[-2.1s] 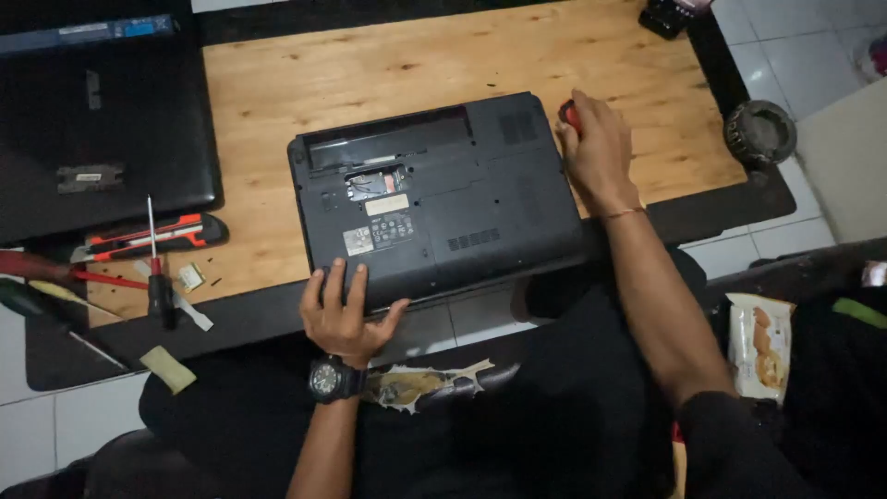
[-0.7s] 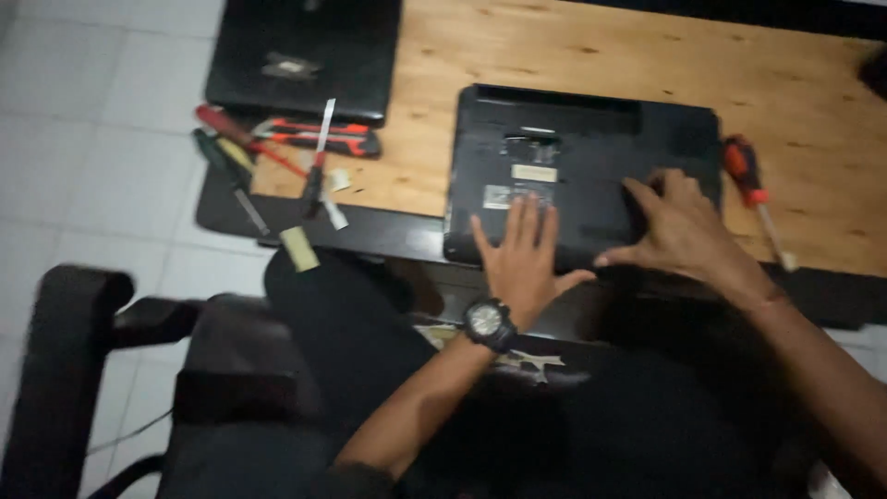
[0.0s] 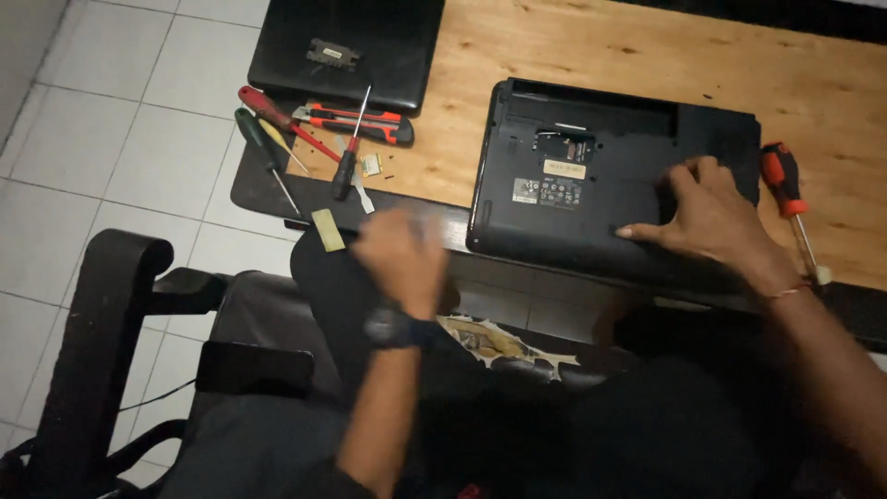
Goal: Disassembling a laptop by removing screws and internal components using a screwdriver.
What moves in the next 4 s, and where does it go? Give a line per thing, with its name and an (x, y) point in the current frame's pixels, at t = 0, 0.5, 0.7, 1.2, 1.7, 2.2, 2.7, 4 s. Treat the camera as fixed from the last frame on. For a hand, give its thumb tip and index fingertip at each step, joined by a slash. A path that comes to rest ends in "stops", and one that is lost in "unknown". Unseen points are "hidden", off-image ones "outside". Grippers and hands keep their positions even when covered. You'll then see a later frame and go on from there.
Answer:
flat silver pry tool: (362, 194) (374, 201) (389, 212) (524, 199) (672, 185) (670, 182) (660, 181) (750, 218)
left hand: (433, 216)/(410, 224) (432, 247)/(405, 239) (439, 263)/(412, 241) (501, 305)/(497, 300) (677, 270)/(643, 190) (681, 266)/(642, 184) (677, 264)/(644, 182) (691, 242)/(642, 188)
right hand: (620, 234)/(664, 192) (618, 230)/(659, 185) (621, 227)/(659, 187) (573, 320)/(563, 269) (675, 184)/(691, 188) (678, 181)/(699, 188) (663, 183)/(677, 187) (706, 233)/(743, 215)

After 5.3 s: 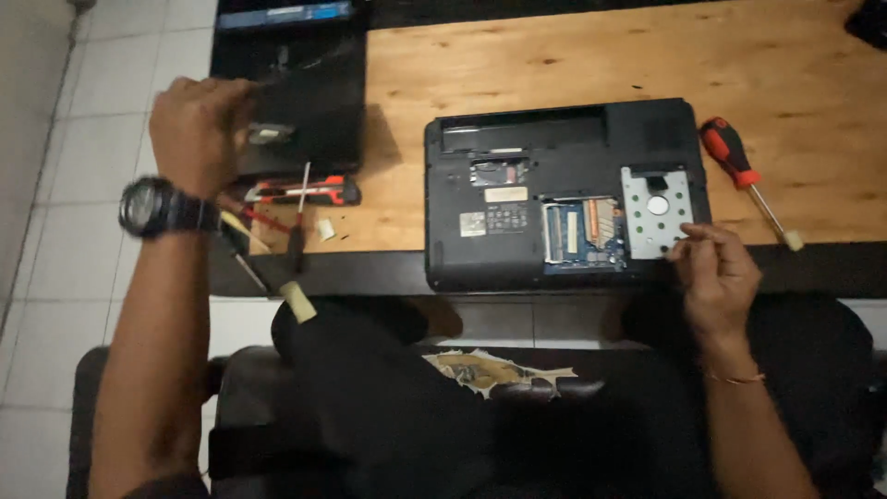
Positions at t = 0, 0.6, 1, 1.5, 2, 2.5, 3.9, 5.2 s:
flat silver pry tool: hidden (698, 231) (471, 313) (368, 202) (364, 209) stops
perforated metal drive bracket: (657, 212) (657, 212) (657, 212) (657, 212) (657, 212) (656, 220) (184, 145) (225, 140)
left hand: (248, 98)/(256, 96) (287, 124)/(294, 75) (475, 320)/(490, 321) (369, 214)/(365, 206) (502, 245)/(494, 223) (591, 297)/(565, 218) (183, 159)/(173, 151) (562, 298)/(560, 258)
right hand: (702, 237)/(686, 230) (705, 248)/(677, 265) (497, 346)/(489, 330) (764, 181)/(780, 170) (646, 190)/(647, 170) (657, 190)/(654, 183) (640, 238)/(648, 202) (560, 233)/(562, 214)

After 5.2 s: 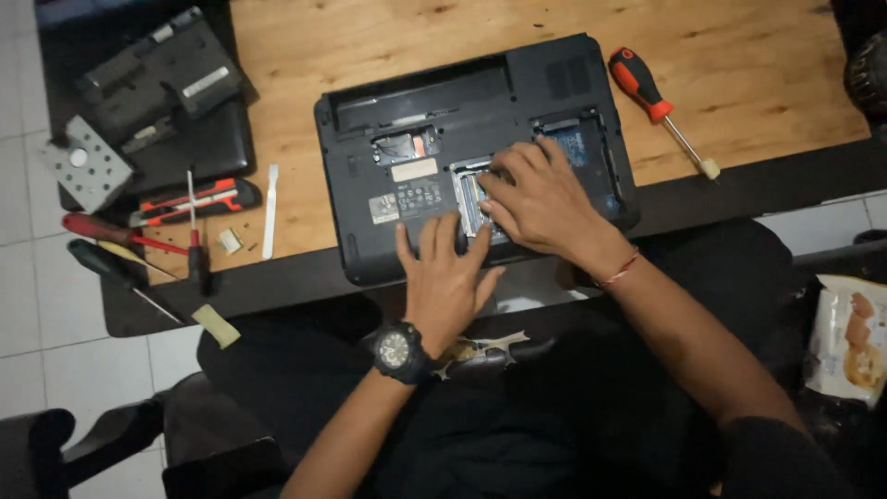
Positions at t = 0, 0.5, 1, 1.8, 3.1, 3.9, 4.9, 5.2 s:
blue RAM module: (480, 200) (480, 200) (480, 200) (486, 189) hidden (160, 146) stops
left hand: (497, 269)/(487, 228) (506, 267)/(496, 230) (512, 267)/(490, 234) (513, 220)/(497, 205) (238, 240)/(243, 239) (143, 154)/(136, 153) (385, 283)/(326, 238) (387, 285)/(328, 237)
right hand: (483, 201)/(483, 180) (495, 194)/(490, 177) (500, 190)/(499, 153) (509, 197)/(503, 169) (503, 203)/(496, 182) (512, 209)/(508, 200) (617, 189)/(621, 152) (623, 197)/(622, 151)

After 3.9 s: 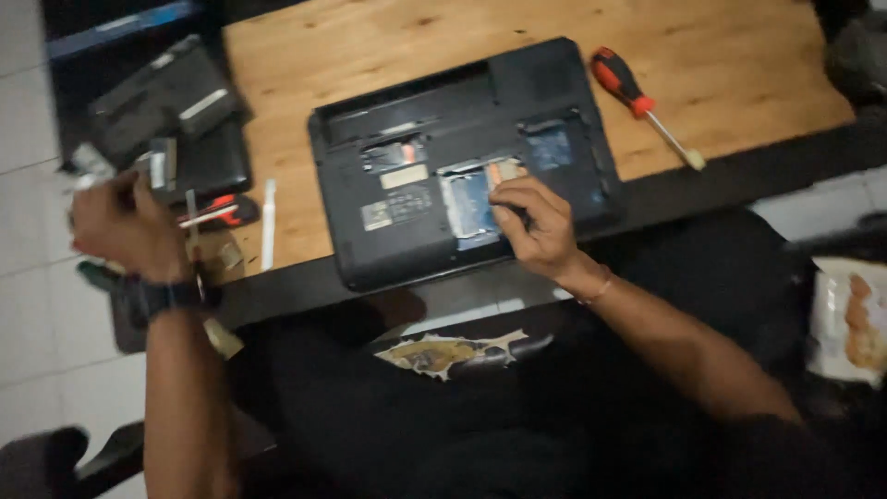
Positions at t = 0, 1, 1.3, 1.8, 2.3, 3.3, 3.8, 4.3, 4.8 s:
black upside-down laptop: (464, 164) (453, 169) (453, 165) (461, 162) (448, 171) stops
large orange and black screwdriver: (642, 105) (642, 105) (642, 105) (642, 105) (651, 93) (722, 166) (690, 183) (682, 191) (693, 183)
left hand: (145, 176)/(138, 175) (383, 287)/(323, 246) (384, 289)/(325, 245) (382, 284)/(330, 242) (388, 288)/(330, 252) (543, 298)/(512, 240) (533, 301)/(514, 243) (575, 271)/(549, 226) (652, 209)/(661, 192)
right hand: (498, 207)/(494, 199) (601, 183)/(603, 147) (608, 190)/(605, 146) (612, 168)/(608, 136) (645, 94)/(648, 87) (712, 154)/(857, 104) (661, 174)/(782, 145) (682, 188)/(730, 144) (711, 130)/(792, 113)

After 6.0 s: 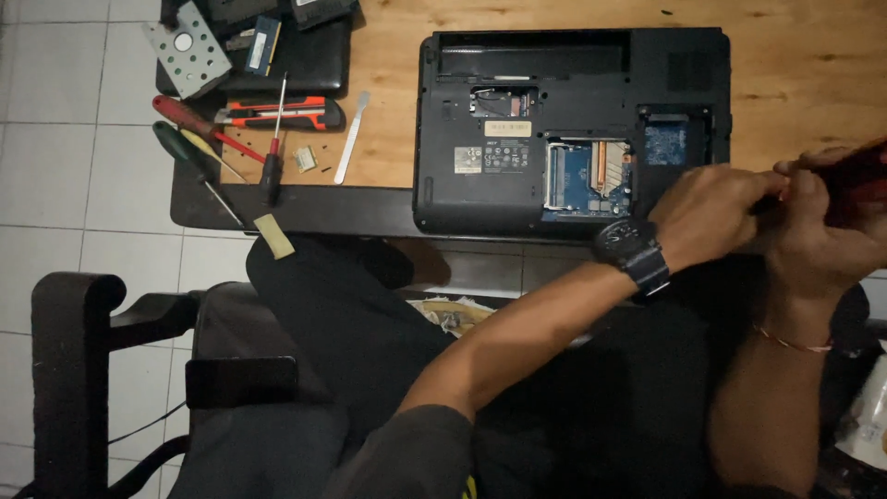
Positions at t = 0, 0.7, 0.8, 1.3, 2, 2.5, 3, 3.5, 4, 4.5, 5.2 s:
large orange and black screwdriver: (793, 187) (795, 192) (774, 193) (751, 163) (658, 162) (426, 209) (515, 201) (520, 180) (575, 172) (571, 195) (557, 185)
left hand: (754, 214)/(787, 196) (766, 215)/(782, 206) (756, 216)/(762, 202) (764, 190)/(760, 181) (657, 196)/(658, 197) (460, 227)/(473, 226) (534, 216)/(541, 213) (536, 200)/(544, 204) (540, 221)/(566, 204) (550, 215)/(565, 209) (544, 217)/(557, 215)
right hand: (808, 167)/(809, 161) (716, 240)/(739, 229) (703, 235)/(724, 220) (709, 223)/(722, 215) (780, 163)/(781, 129) (715, 195)/(722, 166) (631, 221)/(655, 193) (627, 220)/(651, 191) (538, 187)/(591, 132) (569, 182)/(600, 142) (548, 179)/(546, 141)

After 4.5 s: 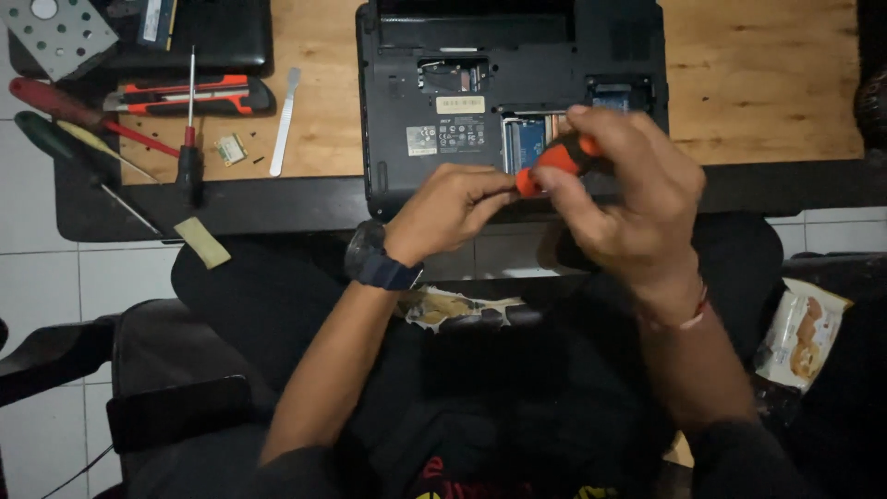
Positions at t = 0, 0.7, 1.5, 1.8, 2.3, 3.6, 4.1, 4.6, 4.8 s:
large orange and black screwdriver: (536, 176) (522, 167) (514, 167) (508, 182) (530, 182) (420, 161) (461, 228) (419, 172) (385, 184)
left hand: (512, 198)/(526, 190) (506, 200)/(518, 198) (507, 189)/(503, 199) (506, 196)/(498, 207) (519, 203)/(520, 202) (434, 194)/(434, 210) (452, 244)/(450, 217) (402, 215)/(367, 182) (401, 218)/(370, 184)
right hand: (541, 164)/(572, 119) (522, 163)/(519, 121) (495, 185)/(518, 144) (500, 185)/(526, 139) (505, 211)/(575, 120) (702, 95)/(725, 83) (464, 241)/(499, 187) (431, 166)/(481, 85) (378, 196)/(387, 143)

